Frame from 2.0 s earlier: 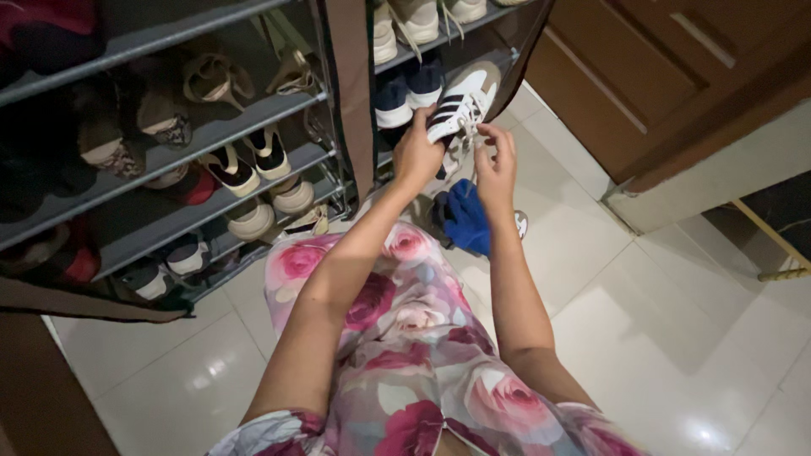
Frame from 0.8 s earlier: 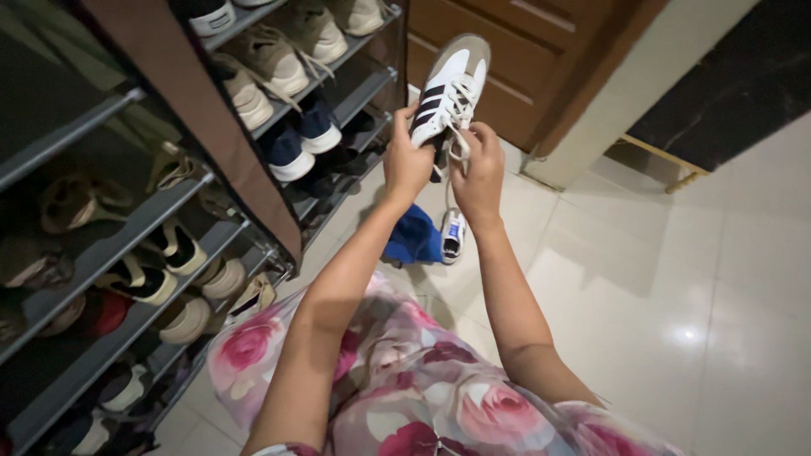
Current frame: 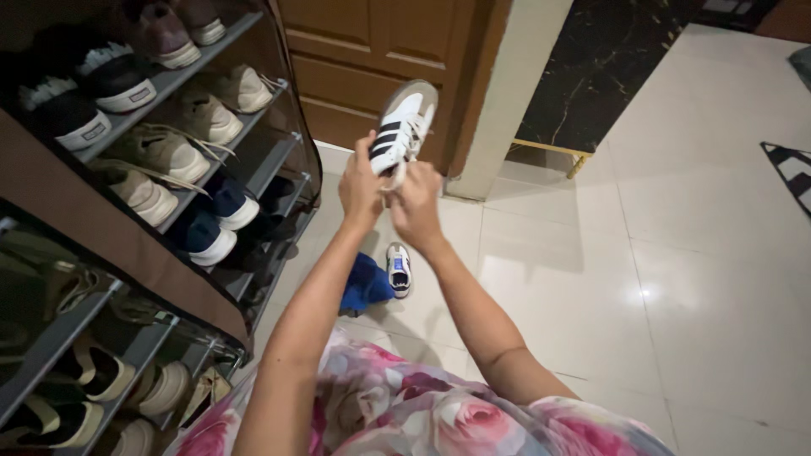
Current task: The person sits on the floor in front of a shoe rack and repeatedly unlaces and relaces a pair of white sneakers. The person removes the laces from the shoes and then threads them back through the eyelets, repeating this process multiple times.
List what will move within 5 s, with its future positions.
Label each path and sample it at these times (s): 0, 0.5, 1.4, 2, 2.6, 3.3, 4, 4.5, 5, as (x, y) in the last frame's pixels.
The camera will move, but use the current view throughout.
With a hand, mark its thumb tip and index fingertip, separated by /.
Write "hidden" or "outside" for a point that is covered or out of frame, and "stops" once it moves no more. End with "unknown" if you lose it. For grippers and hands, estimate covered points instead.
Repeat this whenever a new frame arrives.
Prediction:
white sneaker with black stripes: (402, 130) (324, 128) (258, 211) (286, 195) (291, 200) (260, 222) (243, 260) (235, 262) (56, 408)
white sneaker with blue tongue label: (399, 270) (399, 270) (399, 270) (399, 270) (399, 270) (399, 270) (411, 255) (396, 217) (189, 298)
left hand: (397, 168)/(371, 135) (321, 163)/(291, 140) (262, 246)/(236, 228) (277, 220)/(262, 199) (280, 224)/(268, 207) (255, 258)/(233, 241) (258, 293)/(238, 281) (249, 297)/(226, 283) (114, 424)/(65, 437)
right hand: (388, 195)/(388, 184) (341, 206)/(344, 177) (303, 228)/(296, 225) (342, 301)/(347, 305) (332, 303)/(335, 302) (355, 291)/(345, 273) (399, 276)/(406, 273) (389, 241)/(395, 242) (268, 329)/(273, 318)

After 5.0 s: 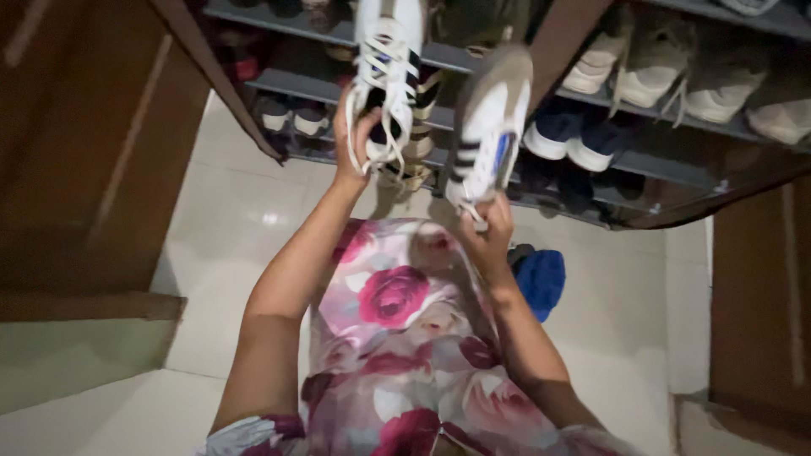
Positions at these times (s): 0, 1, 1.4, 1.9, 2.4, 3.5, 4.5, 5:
white sneaker with black stripes: (387, 70) (370, 183) (408, 196) (411, 186) (391, 127) (370, 76) (372, 91) (380, 86)
white sneaker with blue tongue label: (488, 133) (443, 212) stops
left hand: (378, 114)/(368, 85) (360, 179)/(358, 185) (399, 196)/(395, 199) (390, 184)/(393, 183) (364, 146)/(368, 132) (370, 127)/(345, 100) (382, 132)/(346, 107) (374, 140)/(343, 98)
right hand: (466, 212)/(478, 214) (467, 236)/(463, 235) (437, 255)/(446, 260) (439, 254)/(440, 261) (449, 188)/(453, 188) (405, 127)/(409, 124) (402, 134)/(406, 117) (418, 129)/(417, 120)

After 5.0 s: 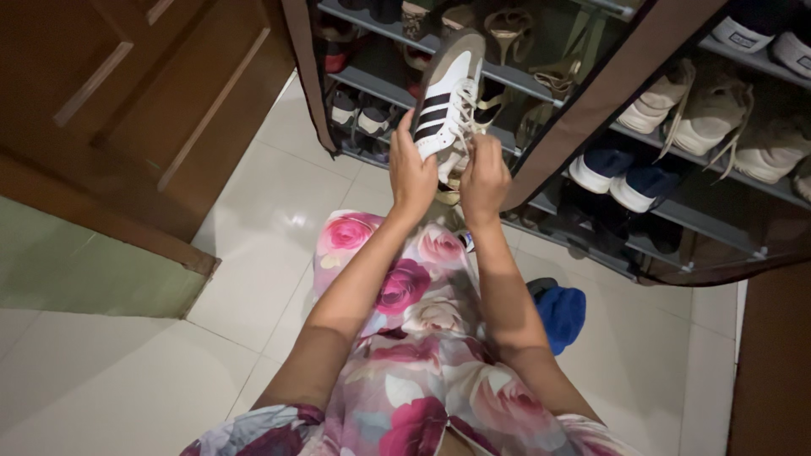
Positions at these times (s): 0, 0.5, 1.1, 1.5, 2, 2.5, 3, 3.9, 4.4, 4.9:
white sneaker with black stripes: (446, 104) (443, 96) (424, 90) (440, 94) (471, 90) (459, 95) (452, 111) (458, 142) (439, 144) (448, 150)
left hand: (428, 152)/(410, 109) (417, 137)/(404, 97) (405, 131)/(390, 94) (413, 134)/(403, 97) (443, 130)/(433, 103) (445, 134)/(430, 112) (442, 152)/(420, 124) (444, 174)/(433, 154) (431, 171)/(419, 155) (433, 172)/(431, 157)
right hand: (473, 149)/(474, 141) (450, 148)/(462, 136) (439, 138)/(452, 140) (436, 144)/(443, 143) (459, 154)/(464, 151) (489, 143)/(503, 135) (469, 151)/(473, 136) (461, 165)/(467, 153) (477, 160)/(485, 147) (472, 163)/(476, 159)

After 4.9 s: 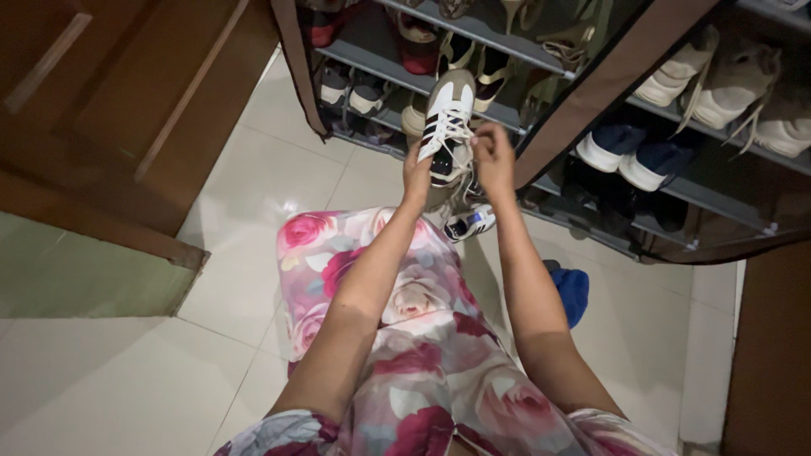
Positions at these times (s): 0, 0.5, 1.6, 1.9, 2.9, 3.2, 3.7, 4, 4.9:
right hand: (473, 138)/(477, 132) (469, 153)/(471, 146) (462, 166)/(461, 151) (457, 163)/(459, 148) (457, 161)/(455, 146) (453, 164)/(453, 162) (464, 167)/(461, 154) (456, 162)/(461, 155) (464, 161)/(471, 150)

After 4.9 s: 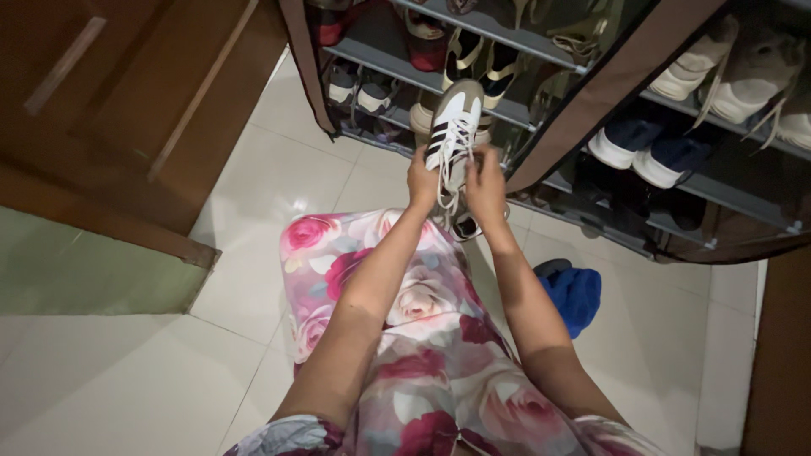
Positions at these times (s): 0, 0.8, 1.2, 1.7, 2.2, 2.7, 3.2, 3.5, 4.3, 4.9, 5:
white sneaker with black stripes: (454, 130) (457, 136) (460, 132) (435, 124) (455, 136) (453, 132) (455, 127) (456, 125) stops
left hand: (441, 161)/(430, 148) (440, 159)/(433, 148) (443, 158)/(439, 147) (429, 147)/(427, 142) (436, 157)/(438, 148) (439, 158)/(434, 147) (442, 152)/(436, 142) (444, 154)/(436, 142) (447, 152)/(450, 145) (448, 154)/(443, 145) (449, 155)/(443, 147)
right hand: (471, 162)/(477, 150) (471, 155)/(470, 149) (459, 155)/(464, 146) (477, 134)/(485, 118) (476, 142)/(475, 137) (460, 153)/(462, 135) (505, 137)/(486, 122) (460, 149)/(464, 143) (512, 132)/(509, 133) (455, 153)/(461, 139) (460, 151)/(465, 141)

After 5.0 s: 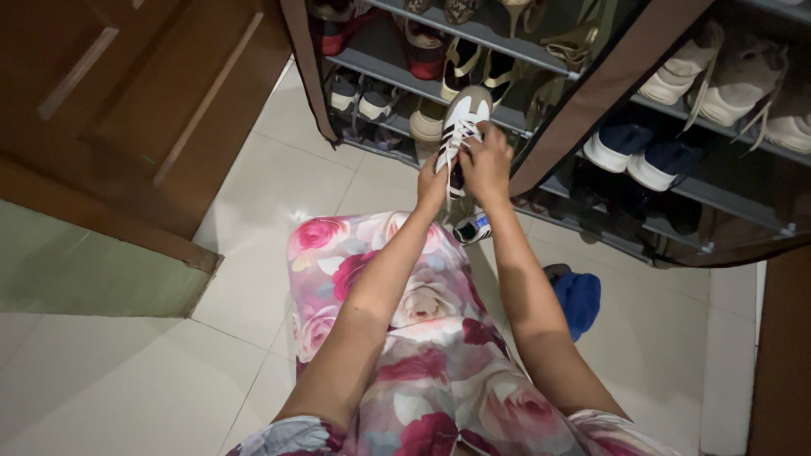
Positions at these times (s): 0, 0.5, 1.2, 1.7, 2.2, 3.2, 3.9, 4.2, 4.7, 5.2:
white sneaker with black stripes: (463, 132) (460, 135) (453, 134) (453, 129) (463, 136) (476, 135) (572, 108) (593, 88) (589, 85) (597, 104)
left hand: (450, 160)/(445, 153) (444, 157)/(448, 151) (440, 158)/(436, 148) (442, 166)/(433, 149) (447, 166)/(436, 147) (463, 170)/(454, 152) (532, 146)/(526, 112) (547, 132)/(542, 99) (545, 124)/(537, 90) (554, 138)/(551, 111)
right hand: (461, 155)/(466, 145) (495, 147)/(498, 151) (467, 151)/(469, 148) (471, 140)/(477, 128) (476, 149)/(479, 144) (483, 164)/(489, 144) (523, 155)/(534, 158) (573, 141)/(597, 119) (590, 126)/(600, 107) (601, 136)/(609, 129)

